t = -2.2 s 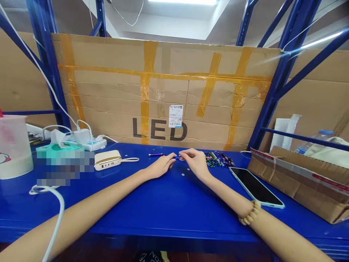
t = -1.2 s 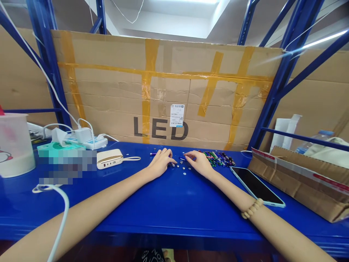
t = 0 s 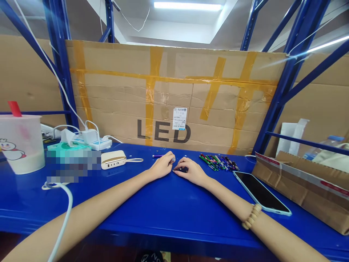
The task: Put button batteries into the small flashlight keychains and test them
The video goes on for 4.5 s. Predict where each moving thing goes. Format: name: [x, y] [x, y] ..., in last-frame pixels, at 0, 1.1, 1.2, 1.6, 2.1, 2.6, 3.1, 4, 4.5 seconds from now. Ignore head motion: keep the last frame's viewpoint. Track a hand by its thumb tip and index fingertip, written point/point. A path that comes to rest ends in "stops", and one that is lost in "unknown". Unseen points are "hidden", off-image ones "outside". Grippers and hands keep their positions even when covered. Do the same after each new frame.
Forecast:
silver button battery: [173, 170] [177, 171] [178, 170] [179, 162] [178, 158] [175, 163] hidden hidden hidden
left hand: [168, 163]/[172, 164] [171, 164]/[174, 162] [171, 164]/[174, 162] [172, 164]/[173, 164] [175, 166]/[175, 167] [176, 166]/[176, 167] [174, 167]/[176, 167] [172, 162]/[174, 159] [172, 163]/[174, 162]
right hand: [175, 172]/[173, 170] [178, 171]/[178, 174] [179, 171]/[179, 174] [181, 163]/[180, 164] [181, 160]/[180, 160] [179, 163]/[177, 163] [177, 168]/[174, 166] [180, 170]/[180, 170] [180, 162]/[180, 163]

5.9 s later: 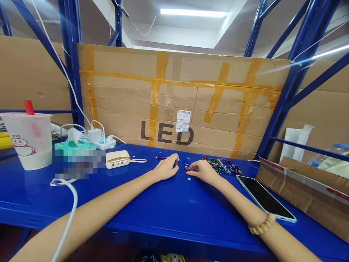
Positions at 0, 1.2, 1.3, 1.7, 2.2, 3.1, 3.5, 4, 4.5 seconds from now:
silver button battery: [187, 172] [185, 171] [184, 170] [184, 173] [182, 161] hidden hidden hidden hidden
left hand: [176, 165]/[178, 164] [176, 166]/[178, 164] [176, 166]/[178, 164] [176, 166]/[178, 164] [177, 168]/[178, 168] [176, 166]/[178, 165] [178, 166]/[178, 167] [180, 168]/[174, 172] [181, 167]/[175, 173]
right hand: [187, 173]/[186, 172] [185, 170]/[183, 171] [184, 171]/[183, 173] [184, 173]/[184, 174] [183, 162]/[182, 162] [185, 165]/[185, 163] [184, 170]/[182, 165] [185, 170]/[184, 170] [186, 171]/[185, 169]

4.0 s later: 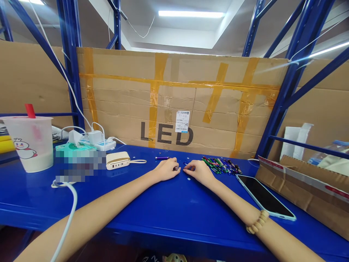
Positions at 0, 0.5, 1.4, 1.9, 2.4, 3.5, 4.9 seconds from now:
blue flashlight keychain: [177, 168] [177, 169] [176, 166] [176, 167] [178, 171] [173, 161] [180, 163]
silver button battery: [184, 170] [185, 170] [180, 163] [180, 166] hidden hidden hidden
left hand: [180, 168]/[174, 172] [180, 168]/[175, 173] [177, 164]/[174, 170] [175, 168]/[175, 172] [178, 171]/[175, 176] [175, 162]/[172, 169] [182, 159]/[176, 169]
right hand: [185, 170]/[184, 170] [185, 171]/[185, 169] [181, 165]/[181, 162] [180, 168]/[179, 166] [180, 171]/[181, 177] [189, 165]/[187, 162] [182, 168]/[181, 169]

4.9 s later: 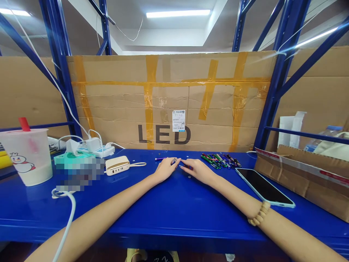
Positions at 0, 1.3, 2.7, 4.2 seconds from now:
left hand: [181, 158]/[176, 168] [178, 168]/[172, 171] [179, 157]/[179, 158] [168, 153]/[171, 155]
right hand: [181, 168]/[181, 168] [179, 164]/[176, 162] [179, 164]/[175, 166] [181, 165]/[176, 165]

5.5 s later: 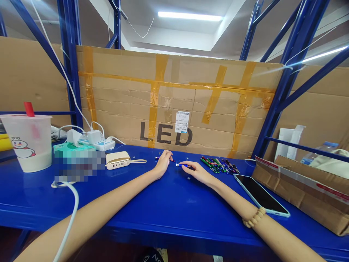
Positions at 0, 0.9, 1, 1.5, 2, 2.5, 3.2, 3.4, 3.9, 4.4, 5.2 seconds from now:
blue flashlight keychain: [182, 165] [181, 168] [181, 167] [183, 167] [182, 166] [182, 167] [182, 165] [173, 161] [174, 161] [166, 167] [166, 167]
green flashlight keychain: hidden hidden hidden hidden hidden hidden hidden hidden [205, 161] [201, 166] [204, 174]
left hand: [171, 152]/[172, 155] [171, 152]/[173, 155] [171, 152]/[172, 155] [171, 153]/[173, 155] [172, 154]/[173, 156] [173, 154]/[174, 157] [176, 164]/[174, 164] [169, 161]/[168, 160] [167, 160]/[168, 160] [162, 164]/[164, 164] [159, 176]/[161, 179]
right hand: [182, 166]/[176, 164] [182, 167]/[176, 167] [182, 168]/[176, 166] [181, 168]/[176, 166] [181, 167]/[176, 165] [183, 166]/[177, 168] [192, 162]/[189, 160] [205, 158]/[202, 155] [205, 163]/[204, 165] [204, 168]/[203, 166] [206, 175]/[209, 174]

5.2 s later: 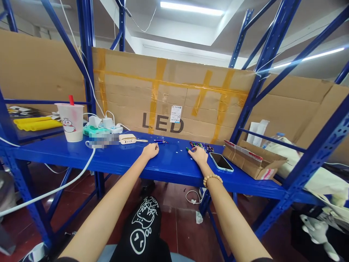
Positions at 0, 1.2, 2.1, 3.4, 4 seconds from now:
green flashlight keychain: [188, 150] [180, 143] [170, 144] [169, 147] [167, 147]
left hand: [157, 148]/[159, 151] [163, 144]/[163, 147] [163, 143]/[160, 152] [167, 146]/[166, 146] [166, 142]/[164, 145]
right hand: [189, 150]/[192, 150] [181, 144]/[182, 148] [173, 144]/[174, 147] [171, 141]/[170, 152] [167, 148]/[166, 148]

